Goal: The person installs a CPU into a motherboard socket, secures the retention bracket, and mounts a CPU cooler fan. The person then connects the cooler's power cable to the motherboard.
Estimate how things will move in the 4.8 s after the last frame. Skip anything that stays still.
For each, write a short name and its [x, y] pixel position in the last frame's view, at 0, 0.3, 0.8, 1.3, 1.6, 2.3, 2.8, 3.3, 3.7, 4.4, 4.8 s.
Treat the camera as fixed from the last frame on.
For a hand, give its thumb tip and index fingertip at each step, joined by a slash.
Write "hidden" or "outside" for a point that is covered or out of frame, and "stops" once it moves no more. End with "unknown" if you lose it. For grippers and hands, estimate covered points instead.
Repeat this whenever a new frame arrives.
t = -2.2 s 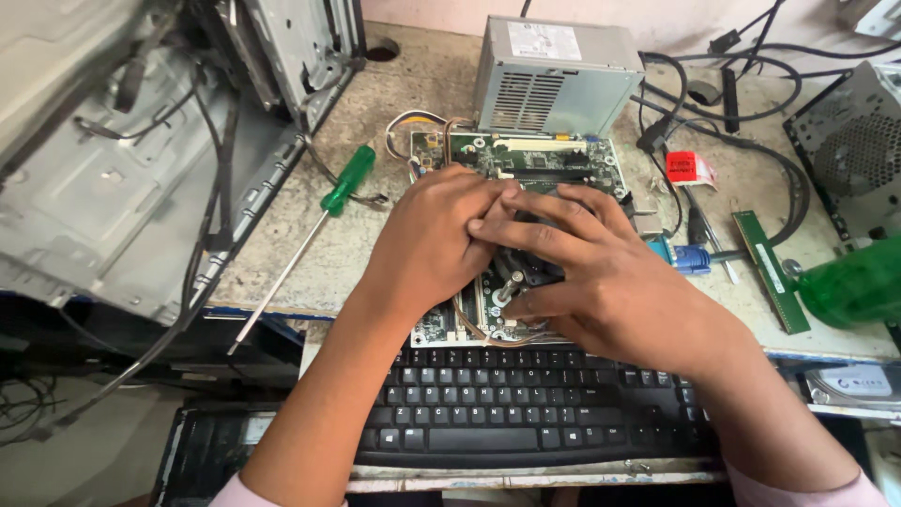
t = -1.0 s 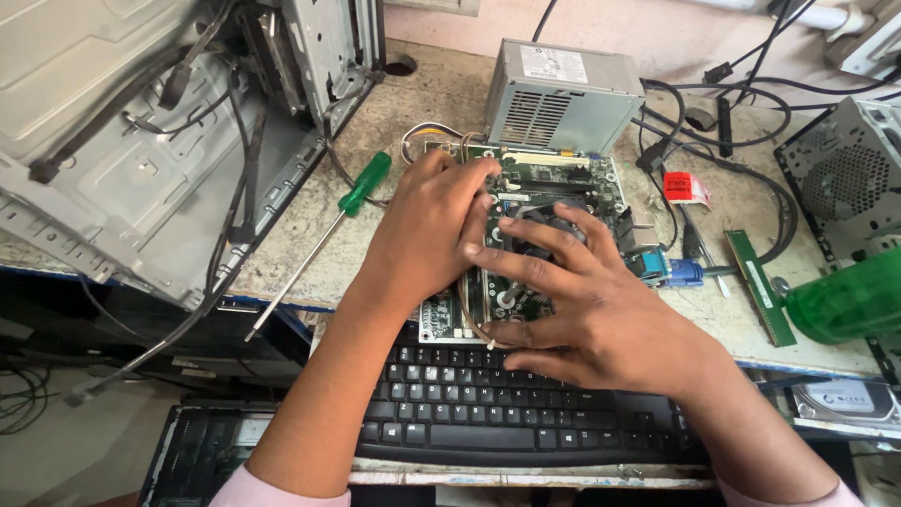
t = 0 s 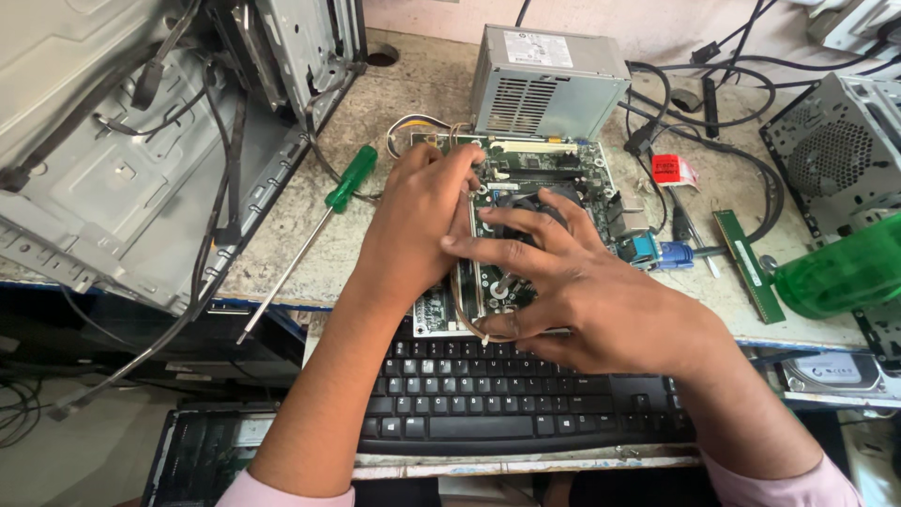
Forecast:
left hand: [462, 191]/[479, 157] [464, 191]/[478, 151] [471, 192]/[470, 139] [447, 189]/[458, 124] [437, 189]/[446, 113] [448, 194]/[464, 119] [458, 199]/[477, 112] [448, 217]/[492, 121] [445, 200]/[468, 163] [444, 214]/[470, 172] [445, 217]/[472, 181]
right hand: [521, 353]/[478, 341] [529, 364]/[485, 344] [526, 369]/[481, 350] [531, 364]/[485, 341] [539, 373]/[478, 333] [524, 383]/[481, 333] [514, 377]/[482, 328] [507, 364]/[506, 305] [516, 322]/[468, 310] [516, 309]/[480, 289] [517, 314]/[484, 293]

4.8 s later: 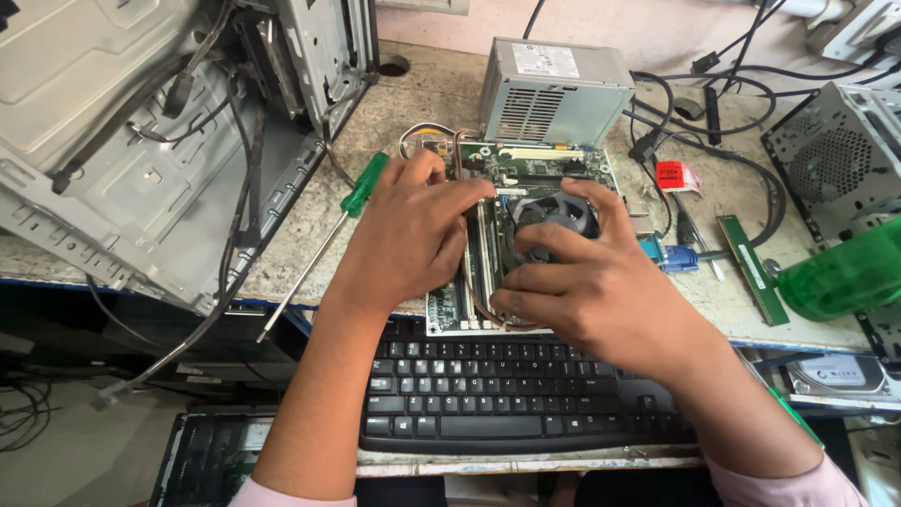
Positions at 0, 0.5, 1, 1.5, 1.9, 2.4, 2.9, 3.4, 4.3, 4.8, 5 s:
left hand: [459, 224]/[485, 190] [472, 236]/[482, 219] [469, 279]/[466, 264] [459, 252]/[478, 238] [451, 232]/[477, 193] [451, 233]/[479, 196] [454, 232]/[483, 198] [455, 233]/[483, 193] [456, 236]/[480, 187] stops
right hand: [531, 318]/[499, 297] [529, 315]/[497, 298] [527, 316]/[499, 293] [526, 315]/[497, 295] [520, 313]/[492, 296] [515, 314]/[491, 298] stops

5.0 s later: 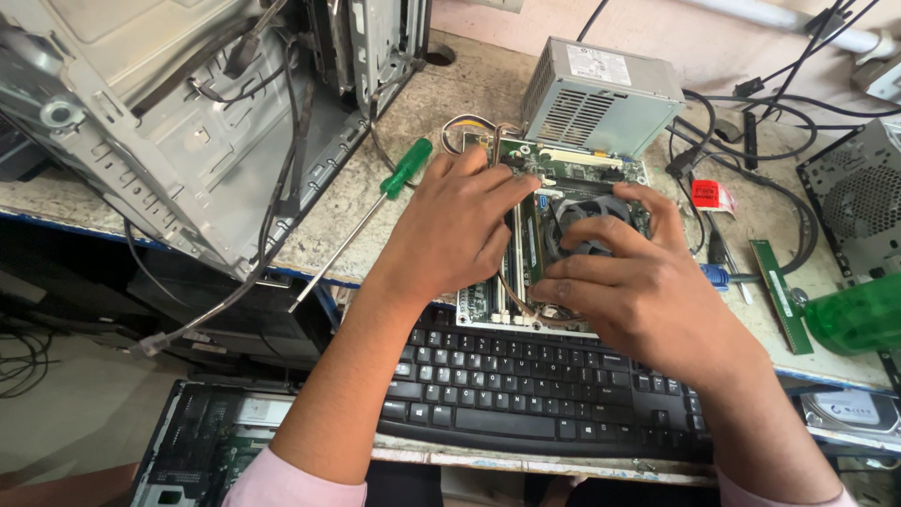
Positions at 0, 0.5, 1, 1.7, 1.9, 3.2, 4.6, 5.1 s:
left hand: [498, 227]/[533, 179] [498, 226]/[532, 179] [500, 225]/[534, 183] [502, 226]/[537, 186] [504, 234]/[545, 192] [508, 231]/[529, 214] [525, 228]/[539, 211] [507, 221]/[534, 175]
right hand: [556, 309]/[537, 294] [562, 306]/[541, 292] [568, 307]/[541, 291] [560, 310]/[537, 292] [562, 309]/[536, 293] [560, 299]/[542, 286] [557, 304]/[545, 279] [536, 328]/[546, 284]

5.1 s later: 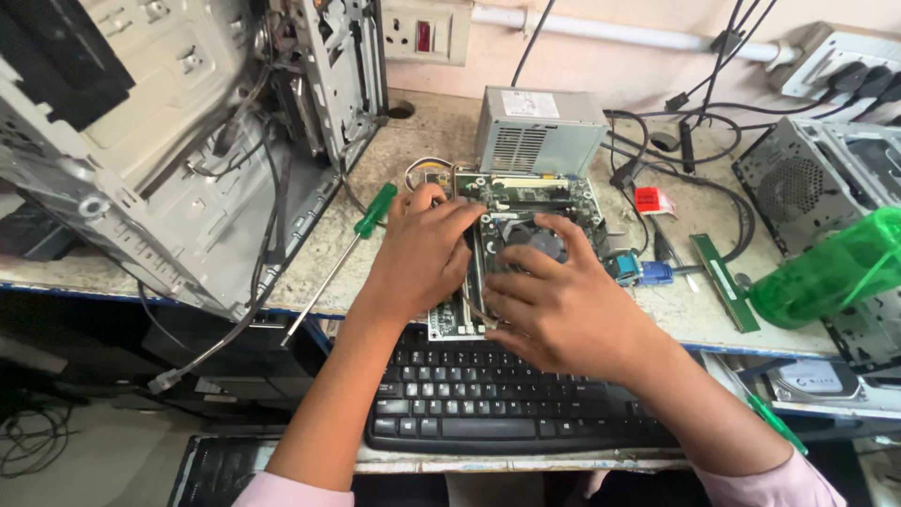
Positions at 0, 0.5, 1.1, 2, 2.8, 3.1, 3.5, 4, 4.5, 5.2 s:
black power cord with plug: [626, 172] [626, 172] [626, 172] [629, 113] [617, 114] [616, 111] [614, 114] [614, 129] stops
left hand: [461, 250]/[478, 208] [454, 253]/[480, 208] [479, 224]/[488, 176] [492, 129]/[476, 116] [498, 129]/[492, 95] [492, 128]/[488, 101] [485, 136]/[482, 111] [489, 124]/[482, 89] [428, 172]/[426, 167] [373, 257]/[354, 256]
right hand: [490, 337]/[493, 298] [487, 328]/[485, 307] [650, 163]/[626, 132] [632, 119]/[633, 99] [620, 115]/[617, 94] [614, 117]/[613, 96] [606, 120]/[621, 102] [627, 114]/[638, 89] [696, 225]/[699, 235] [664, 238]/[671, 241]

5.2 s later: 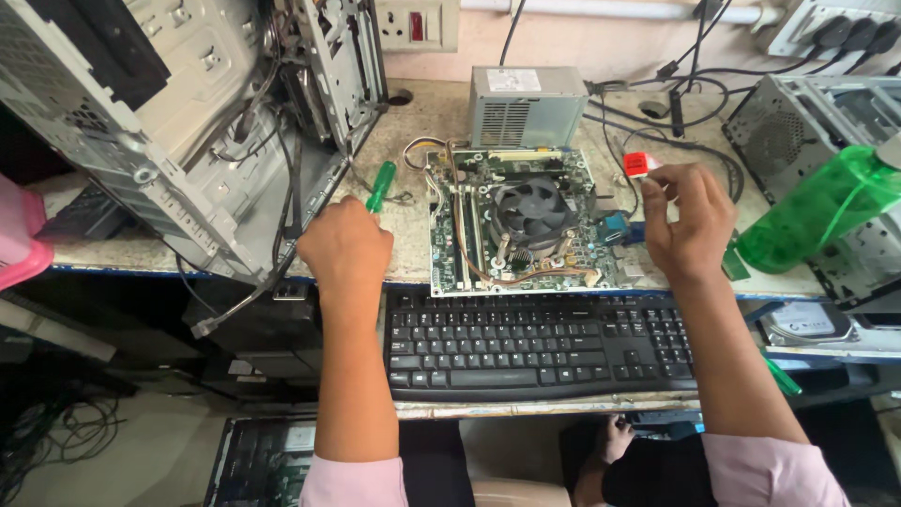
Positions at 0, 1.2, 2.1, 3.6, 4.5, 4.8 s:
green-handled long screwdriver: [370, 215] [373, 160] [377, 164] [382, 200] stops
left hand: [377, 224]/[359, 225] [379, 157]/[380, 160] [382, 160]/[383, 163] [388, 205]/[369, 198] [468, 187]/[459, 171] [451, 171]/[451, 161]
right hand: [651, 179]/[658, 182] [642, 181]/[652, 179] [643, 180]/[654, 178] [651, 200]/[657, 201] [651, 198]/[653, 196] [645, 198]/[638, 194]

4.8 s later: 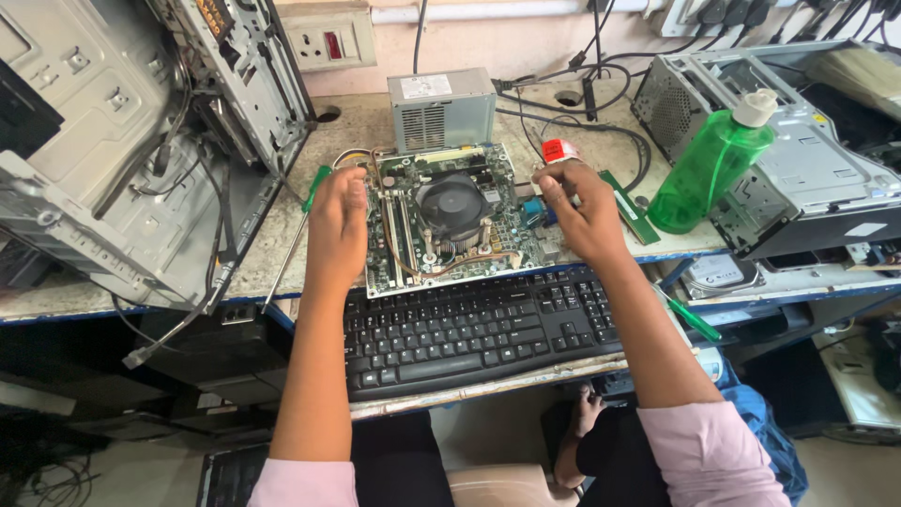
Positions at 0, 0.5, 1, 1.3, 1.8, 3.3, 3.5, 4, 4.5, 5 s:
left hand: [358, 180]/[363, 170] [339, 179]/[367, 179] [339, 180]/[369, 183] [341, 180]/[369, 182] [343, 178]/[370, 183] [351, 178]/[375, 179] stops
right hand: [544, 183]/[540, 180] [536, 184]/[538, 183] [561, 170]/[543, 182] stops

